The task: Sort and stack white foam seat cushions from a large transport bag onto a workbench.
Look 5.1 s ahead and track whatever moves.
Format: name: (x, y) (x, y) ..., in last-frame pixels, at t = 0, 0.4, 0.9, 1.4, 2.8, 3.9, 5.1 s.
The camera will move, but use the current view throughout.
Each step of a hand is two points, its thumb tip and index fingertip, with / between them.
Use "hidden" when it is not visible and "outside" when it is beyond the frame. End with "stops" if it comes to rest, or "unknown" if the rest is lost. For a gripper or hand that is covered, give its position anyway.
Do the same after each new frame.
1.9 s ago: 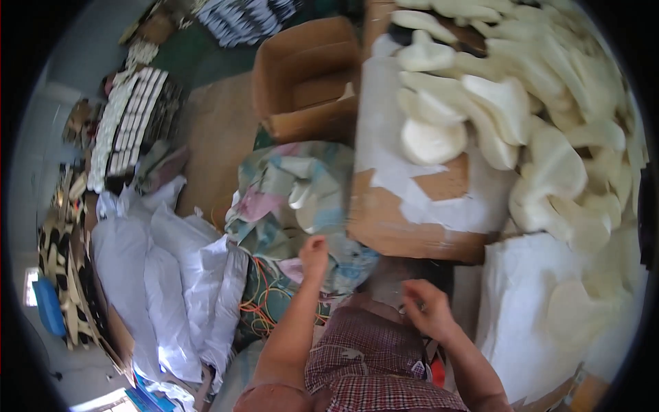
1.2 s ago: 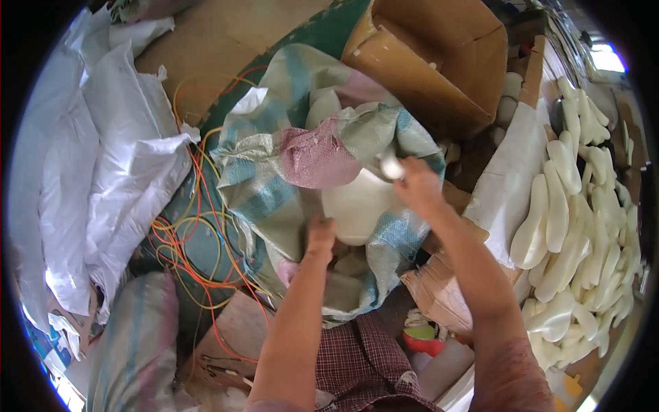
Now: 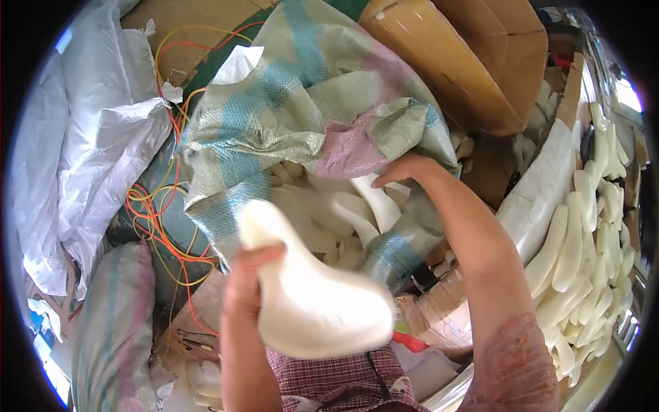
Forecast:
white foam seat cushion: (314, 294) (365, 245) (296, 327) hidden outside outside hidden
bunch of white foam seat cushions: (371, 204) (368, 184) (337, 263) hidden outside outside hidden
left hand: (279, 245)/(285, 235) (325, 222)/(336, 216) (245, 332)/(244, 262) unknown
right hand: (376, 186)/(376, 155) (376, 194)/(371, 176) (369, 274)/(362, 198) unknown

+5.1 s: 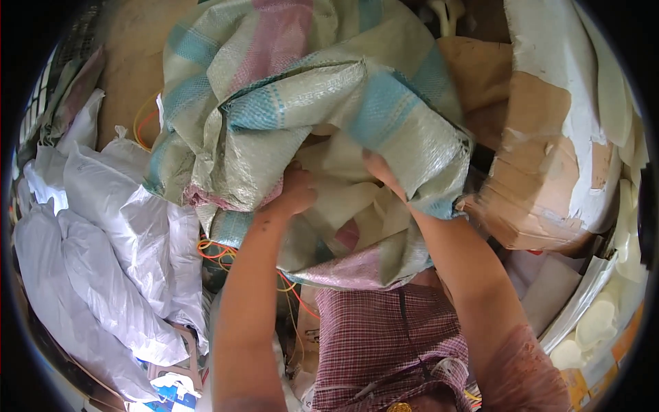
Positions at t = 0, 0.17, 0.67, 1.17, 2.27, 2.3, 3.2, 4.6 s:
striped woven sack: (309, 118) (309, 118) (309, 118) (309, 118) (309, 118) (309, 118) (309, 118) (298, 132)
bunch of white foam seat cushions: (335, 191) (331, 200) (308, 228) (325, 205) (316, 179) (321, 177) (347, 174) (339, 176)
left hand: (307, 184)/(306, 175) (310, 209)/(304, 212) (315, 255)/(301, 235) (300, 225)/(291, 210) (304, 195)/(303, 206) (302, 193)/(303, 205) (321, 194)/(322, 193) (282, 210)/(285, 201)
right hand: (360, 168)/(366, 148) (342, 167)/(348, 146) (298, 169)/(301, 158) (336, 167)/(331, 145) (329, 147)/(316, 118) (328, 150)/(315, 120) (327, 209)/(315, 194) (416, 168)/(405, 141)

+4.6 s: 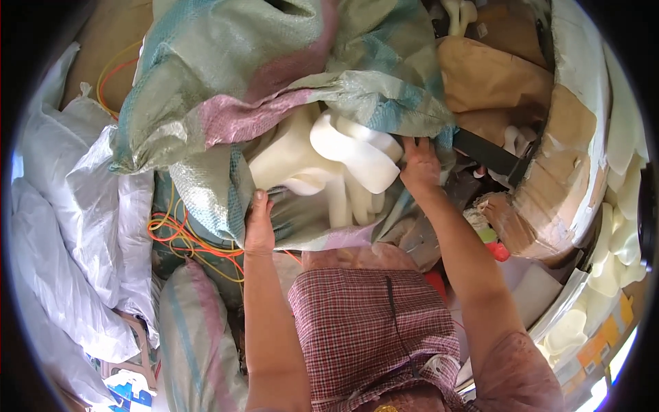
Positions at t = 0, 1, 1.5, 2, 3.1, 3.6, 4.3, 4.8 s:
striped woven sack: (288, 98) (355, 58) stops
bunch of white foam seat cushions: (324, 157) (324, 151) (379, 220) (515, 364) (526, 376) (510, 383) (511, 375) (511, 375)
left hand: (253, 189)/(255, 179) (284, 170)/(281, 164) (246, 228)/(259, 204) (561, 410)/(585, 349) (539, 366)/(547, 363) (540, 353)/(560, 349) (532, 363)/(544, 349) (479, 293)/(481, 290)
right hand: (408, 160)/(402, 129) (343, 185)/(330, 167) (311, 291)/(317, 273) unknown

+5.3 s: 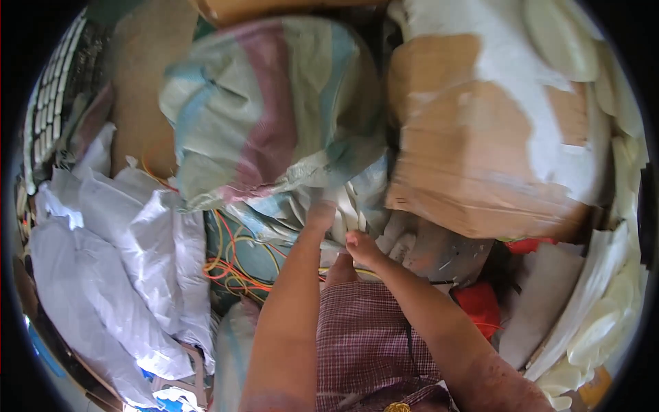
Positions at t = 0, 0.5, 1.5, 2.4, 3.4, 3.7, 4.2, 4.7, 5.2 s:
striped woven sack: (278, 129) (278, 129) (278, 129) (278, 129) (268, 147) (271, 150) (275, 138) stops
stack of white foam seat cushions: hidden hidden hidden hidden (271, 171) (271, 171) (310, 165) (289, 198) (285, 192)
left hand: (330, 211)/(334, 206) (360, 227)/(347, 218) unknown
right hand: (345, 243)/(345, 239) (375, 216)/(379, 207) unknown

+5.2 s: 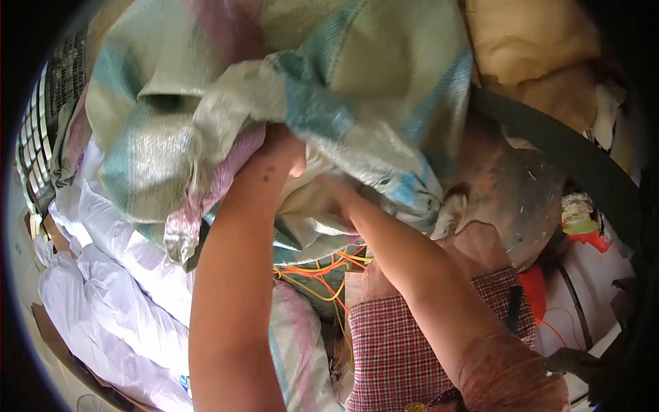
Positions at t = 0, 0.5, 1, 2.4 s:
stack of white foam seat cushions: (311, 170) (314, 187) (318, 213) hidden
left hand: (289, 143)/(295, 123) (301, 190)/(304, 168) (281, 272)/(280, 252) unknown
right hand: (319, 177)/(316, 186) (335, 177)/(335, 182) (353, 207)/(365, 202) unknown

